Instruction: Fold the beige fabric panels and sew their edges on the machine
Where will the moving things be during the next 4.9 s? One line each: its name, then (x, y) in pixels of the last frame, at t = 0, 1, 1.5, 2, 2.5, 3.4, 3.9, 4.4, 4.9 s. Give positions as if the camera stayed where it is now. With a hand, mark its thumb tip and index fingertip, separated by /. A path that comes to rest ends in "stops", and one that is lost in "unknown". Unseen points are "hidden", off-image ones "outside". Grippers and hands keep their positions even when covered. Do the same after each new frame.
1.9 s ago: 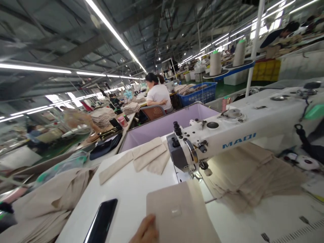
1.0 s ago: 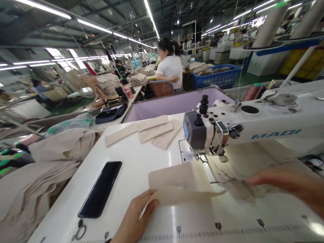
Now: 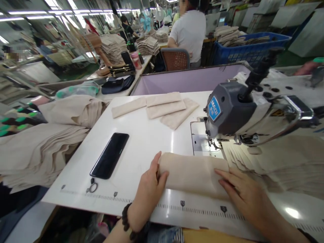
beige fabric panel: (192, 173) (192, 177) (191, 177) (189, 177) (188, 175) (188, 175) (189, 176) (186, 177) (186, 176)
left hand: (163, 170)/(159, 153) (164, 179)/(167, 170) (164, 179)/(166, 171) (164, 177)/(165, 170) (165, 177)/(163, 169) (165, 176)/(163, 169) (162, 173)/(165, 171) (160, 175)/(163, 171) (170, 176)/(179, 171)
right hand: (224, 179)/(215, 172) (221, 178)/(215, 170) (221, 179)/(214, 170) (220, 175)/(212, 168) (220, 173)/(211, 167) (220, 170)/(212, 165) (217, 169)/(213, 167) (219, 173)/(200, 167) (197, 180)/(194, 167)

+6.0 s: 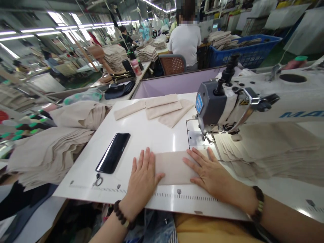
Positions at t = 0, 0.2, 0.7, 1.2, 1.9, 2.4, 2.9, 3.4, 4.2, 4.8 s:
beige fabric panel: (176, 167) (183, 165) (191, 140) (197, 137) (199, 138) (198, 137) (194, 130) (191, 125) (190, 125) (180, 149)
left hand: (161, 171)/(155, 154) (184, 177)/(184, 161) (201, 149)/(196, 142) (201, 149)/(200, 137) (199, 147)/(200, 135) (203, 158)/(202, 160) (203, 148)/(201, 151) (201, 142)/(202, 143) (202, 142)/(202, 142) (205, 166)/(204, 164)
right hand: (191, 175)/(183, 161) (191, 172)/(186, 157) (210, 155)/(204, 153) (215, 154)/(206, 152) (216, 154)/(205, 152) (215, 158)/(207, 157) (220, 150)/(206, 146) (220, 149)/(208, 145) (221, 148)/(208, 146) (219, 157)/(211, 159)

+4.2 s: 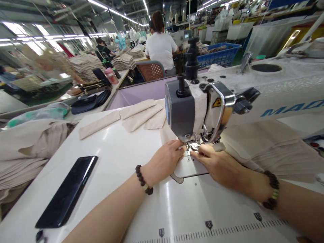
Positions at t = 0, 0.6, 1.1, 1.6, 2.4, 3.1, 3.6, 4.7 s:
beige fabric panel: (171, 135) (161, 168) (160, 162) (158, 151) (155, 146) (177, 175) (179, 148) (179, 145)
left hand: (186, 154)/(187, 153) (193, 185)/(192, 182) (189, 175)/(191, 177) (184, 162)/(188, 161) (177, 153)/(182, 146) (160, 169)/(165, 155) (185, 163)/(186, 157) (184, 164)/(187, 160)
right hand: (208, 158)/(193, 157) (206, 171)/(199, 174) (205, 171)/(197, 173) (204, 160)/(193, 159) (206, 160)/(193, 157) (205, 160)/(192, 157) (205, 164)/(195, 166) (204, 165)/(194, 166)

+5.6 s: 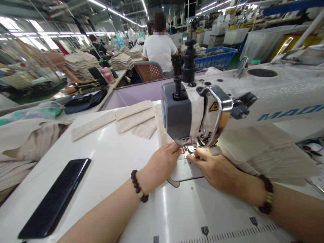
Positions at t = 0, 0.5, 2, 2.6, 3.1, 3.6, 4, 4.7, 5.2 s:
beige fabric panel: (165, 135) (154, 143) (153, 151) (149, 145) (140, 127) stops
beige fabric panel: (256, 140) (256, 140) (256, 140) (256, 140) (256, 140) (256, 140) (252, 145) (207, 228) (169, 194)
right hand: (201, 163)/(189, 160) (201, 163)/(190, 162) (201, 163)/(190, 162) (202, 164)/(188, 161) (217, 179)/(206, 181) (236, 154)/(241, 161) (252, 145)/(250, 156) outside/(253, 237) (207, 202)/(198, 200)

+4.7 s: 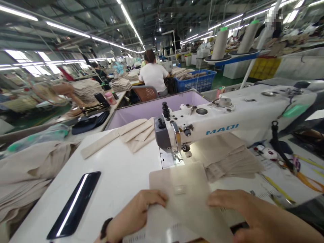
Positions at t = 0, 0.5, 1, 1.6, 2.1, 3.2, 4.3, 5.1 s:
beige fabric panel: (182, 199) (163, 186) (163, 186) (160, 189) (159, 189) (160, 188) (161, 192) (162, 185)
left hand: (158, 208)/(169, 212) (139, 202)/(145, 205) (139, 205)/(139, 185) (137, 202)/(140, 192) (137, 202)/(141, 192) (139, 198)/(139, 191) (169, 202)/(160, 179) (168, 199)/(164, 185)
right hand: (232, 236)/(210, 204) (187, 190)/(182, 191) (187, 188)/(180, 183) (185, 184)/(181, 181) (183, 184)/(180, 180) (185, 182)/(179, 181) (166, 203)/(162, 187) (171, 195)/(166, 183)

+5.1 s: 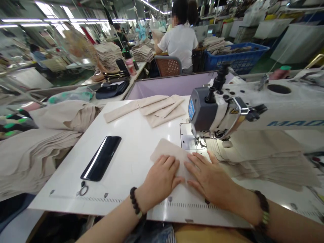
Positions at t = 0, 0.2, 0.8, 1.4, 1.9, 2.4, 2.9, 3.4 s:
beige fabric panel: (181, 165) (186, 152) (187, 139) (187, 138) (187, 139) (181, 132) (180, 130) (169, 144)
left hand: (185, 180)/(182, 165) (187, 158)/(187, 146) (195, 153)/(195, 147) (195, 151)/(194, 148) (196, 158)/(196, 158) (196, 150)/(195, 150) (195, 149)/(195, 148) (199, 159)/(194, 159)
right hand: (189, 177)/(185, 165) (205, 166)/(195, 161) (211, 156)/(201, 153) (212, 155)/(201, 152) (211, 157)/(201, 155) (212, 154)/(201, 150) stops

